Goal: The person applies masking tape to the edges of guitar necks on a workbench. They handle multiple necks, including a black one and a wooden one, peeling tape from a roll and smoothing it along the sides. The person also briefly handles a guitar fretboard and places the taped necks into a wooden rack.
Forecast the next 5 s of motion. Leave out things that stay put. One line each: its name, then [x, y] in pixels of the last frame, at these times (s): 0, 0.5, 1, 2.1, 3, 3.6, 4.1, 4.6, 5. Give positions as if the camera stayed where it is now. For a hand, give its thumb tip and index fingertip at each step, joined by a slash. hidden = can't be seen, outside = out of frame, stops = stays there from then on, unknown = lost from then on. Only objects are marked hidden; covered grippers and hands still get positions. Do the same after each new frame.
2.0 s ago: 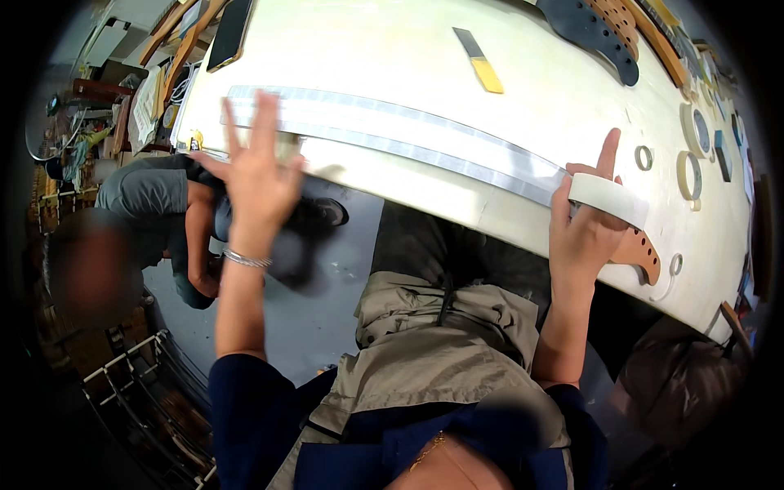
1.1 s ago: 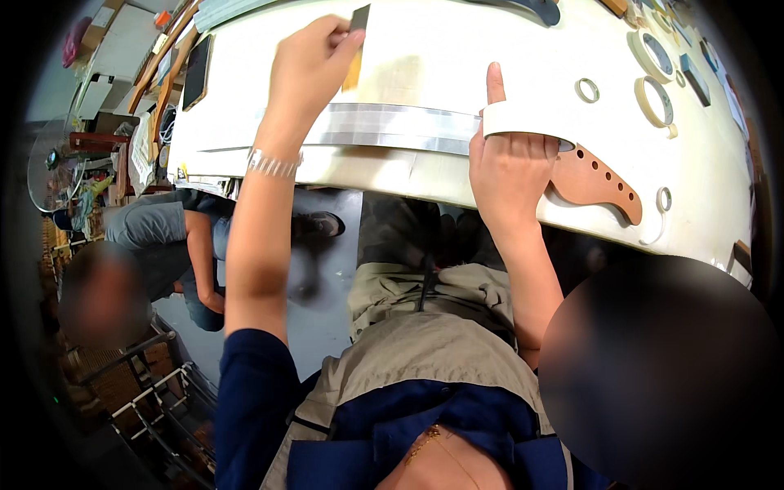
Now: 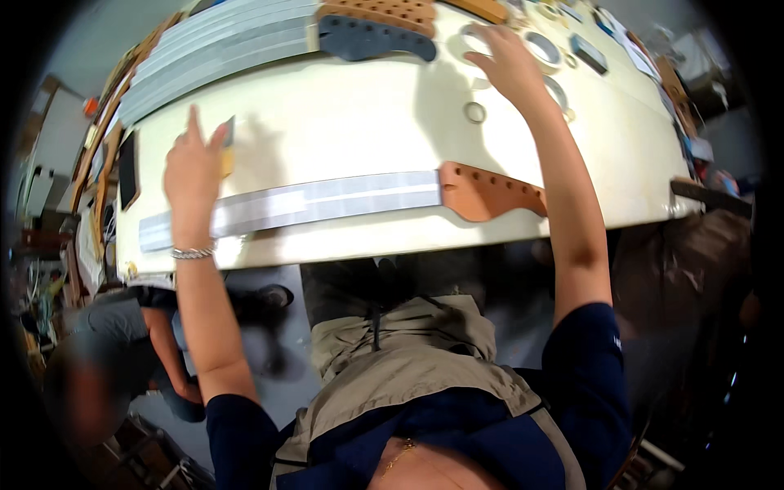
wooden guitar neck with taped fretboard: [361, 195] [348, 178] [334, 238] [252, 217] [295, 173] [302, 176] [244, 201] [194, 178] [358, 231]
left hand: [225, 129]/[194, 111] [243, 188]/[219, 153] [192, 275]/[223, 251] [26, 250]/[61, 160] unknown
right hand: [470, 52]/[474, 24] [450, 204]/[453, 159] [474, 290]/[480, 278] [435, 339]/[429, 305] [470, 317]/[461, 297] [431, 331]/[420, 314] [406, 319]/[421, 299] [533, 332]/[573, 299] [386, 304]/[387, 274]

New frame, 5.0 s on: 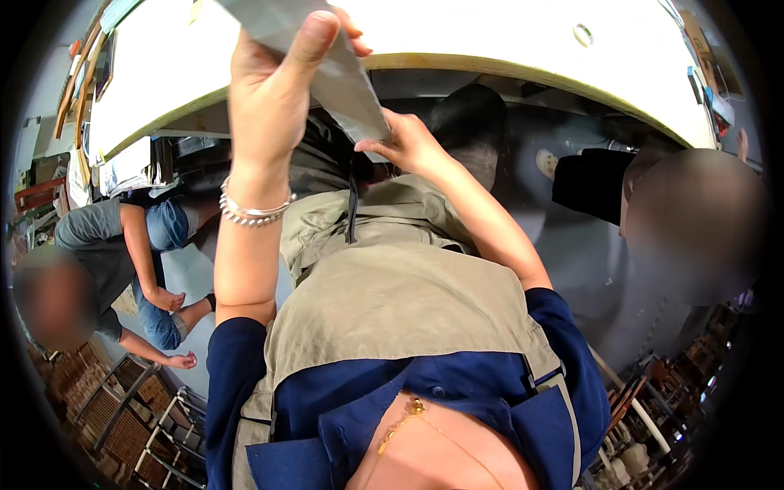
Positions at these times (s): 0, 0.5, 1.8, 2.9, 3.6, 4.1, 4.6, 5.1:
wooden guitar neck with taped fretboard: [325, 61] [340, 56] outside outside outside outside stops
left hand: [307, 23]/outside [329, 5]/[355, 6] [383, 10]/[355, 8] outside outside outside outside outside
right hand: [356, 150]/[360, 118] [384, 179]/[397, 161] outside outside outside outside outside outside

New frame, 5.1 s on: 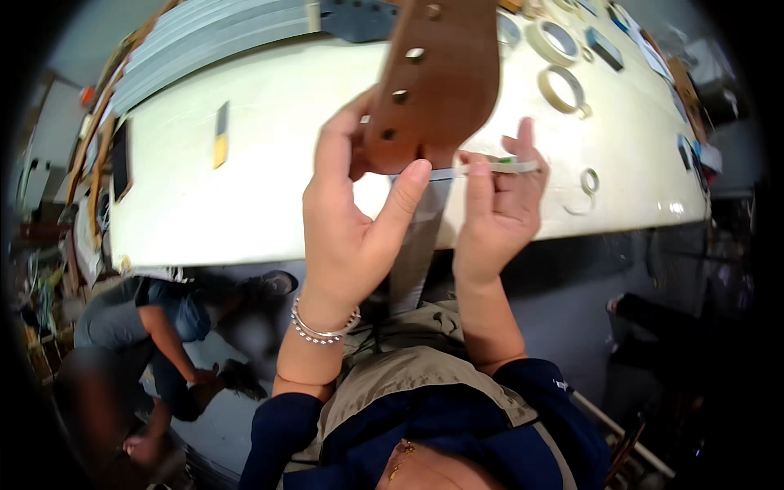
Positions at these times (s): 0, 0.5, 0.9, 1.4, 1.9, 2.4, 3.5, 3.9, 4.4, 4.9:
blade with yellow taped handle: [220, 135] [225, 127] [437, 249] [443, 238] [443, 232] [261, 174] [276, 170] stops
small thin tape roll: [512, 165] [510, 164] [517, 162] [514, 160] [480, 349] [504, 106] stops
beige masking tape roll: [561, 89] [561, 89] [561, 89] [561, 89] [561, 89] [561, 84] [519, 260] [564, 193] [561, 191] [558, 190]
left hand: [425, 164]/[380, 102] [221, 130]/[208, 125] [410, 224]/[396, 214] [428, 205]/[414, 210] [426, 200]/[413, 211] [256, 138]/[252, 140] [432, 256]/[414, 251] [401, 193]/[384, 197] [404, 190]/[389, 199] [399, 177]/[364, 141]
right hand: [469, 162]/[516, 122] [475, 161]/[515, 120] [478, 159]/[506, 122] [475, 159]/[499, 123] [430, 292]/[468, 281] [549, 93]/[551, 87] [483, 283]/[538, 227] [505, 159]/[561, 112] unknown

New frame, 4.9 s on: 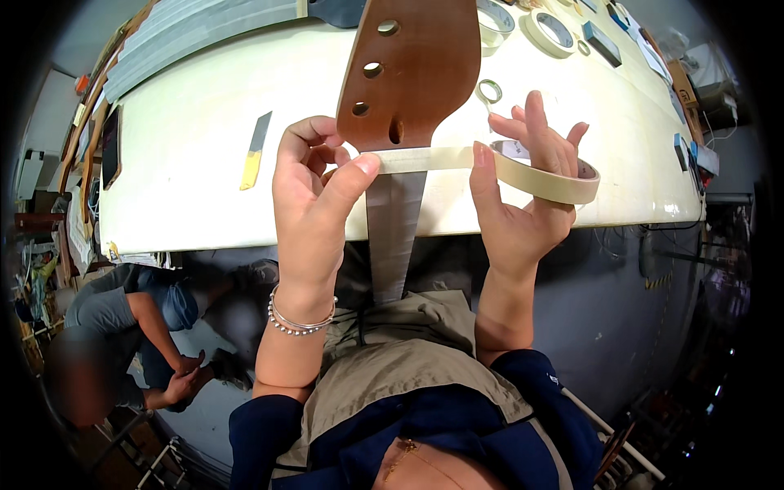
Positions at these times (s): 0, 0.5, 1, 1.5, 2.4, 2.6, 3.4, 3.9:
blade with yellow taped handle: [255, 151] [255, 151] [257, 151] [426, 225] [416, 221] [412, 218] [256, 108] [256, 108]
beige masking tape roll: [543, 171] [512, 161] [519, 164] [524, 168] [552, 187] [451, 376] [573, 88] [573, 88]
left hand: [373, 156]/[340, 122] [428, 143]/[369, 87] [260, 143]/[243, 145] [408, 188]/[393, 193] [410, 175]/[396, 190] [405, 173]/[392, 188] [350, 153]/[365, 107] [387, 191]/[356, 111]
right hand: [480, 145]/[528, 89] [455, 144]/[490, 88] [458, 145]/[493, 90] [458, 146]/[489, 91] [467, 216]/[471, 156] [401, 329]/[389, 324] [434, 134]/[390, 132] [393, 173]/[396, 133]

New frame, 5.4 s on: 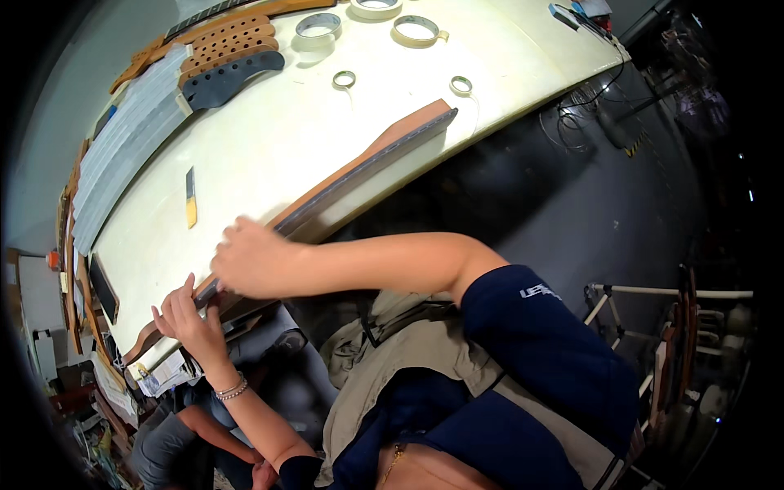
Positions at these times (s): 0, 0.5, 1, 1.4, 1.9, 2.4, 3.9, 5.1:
wooden guitar neck with taped fretboard: [300, 214] [297, 212] [287, 203] [258, 225] [240, 237] [240, 237] [240, 237] [305, 196]
small thin tape roll: [461, 86] [465, 79] [423, 183] [307, 193] [301, 197] [306, 205] [512, 93] [498, 96]
left hand: [205, 306]/[189, 277] [211, 285]/[191, 279] [231, 261]/[214, 242] [246, 250]/[226, 235] [244, 265]/[253, 263] [249, 270]/[243, 273] [181, 318]/[170, 322] [234, 278]/[239, 253]
right hand: [236, 273]/[242, 263] [468, 89]/[473, 84] [417, 207]/[403, 191] [290, 247]/[273, 189] [265, 244]/[274, 181] [289, 235]/[301, 162] [497, 96]/[504, 78] [474, 101]/[497, 79]

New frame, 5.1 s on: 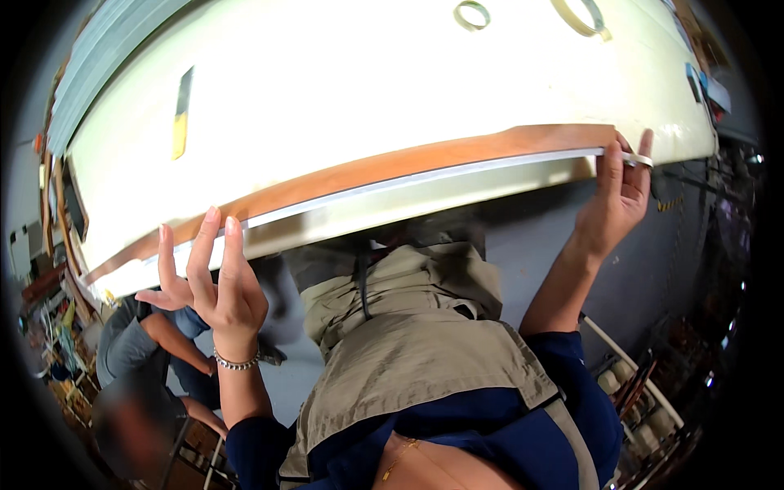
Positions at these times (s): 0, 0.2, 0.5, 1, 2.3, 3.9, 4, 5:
wooden guitar neck with taped fretboard: [361, 175] [400, 170] [435, 162] [462, 152] [415, 175] [234, 46] [256, 75] [258, 204]
small thin tape roll: [636, 160] [634, 161] [630, 162] [627, 164] [620, 154] hidden hidden [361, 185]
left hand: [228, 248]/[240, 220] [275, 229]/[300, 198] [391, 203]/[414, 173] [493, 170]/[533, 148] [537, 162]/[575, 127] unknown
right hand: [612, 147]/[640, 135] [608, 147]/[639, 134] [604, 146]/[636, 132] [605, 148]/[639, 134] [619, 151]/[616, 127] unknown

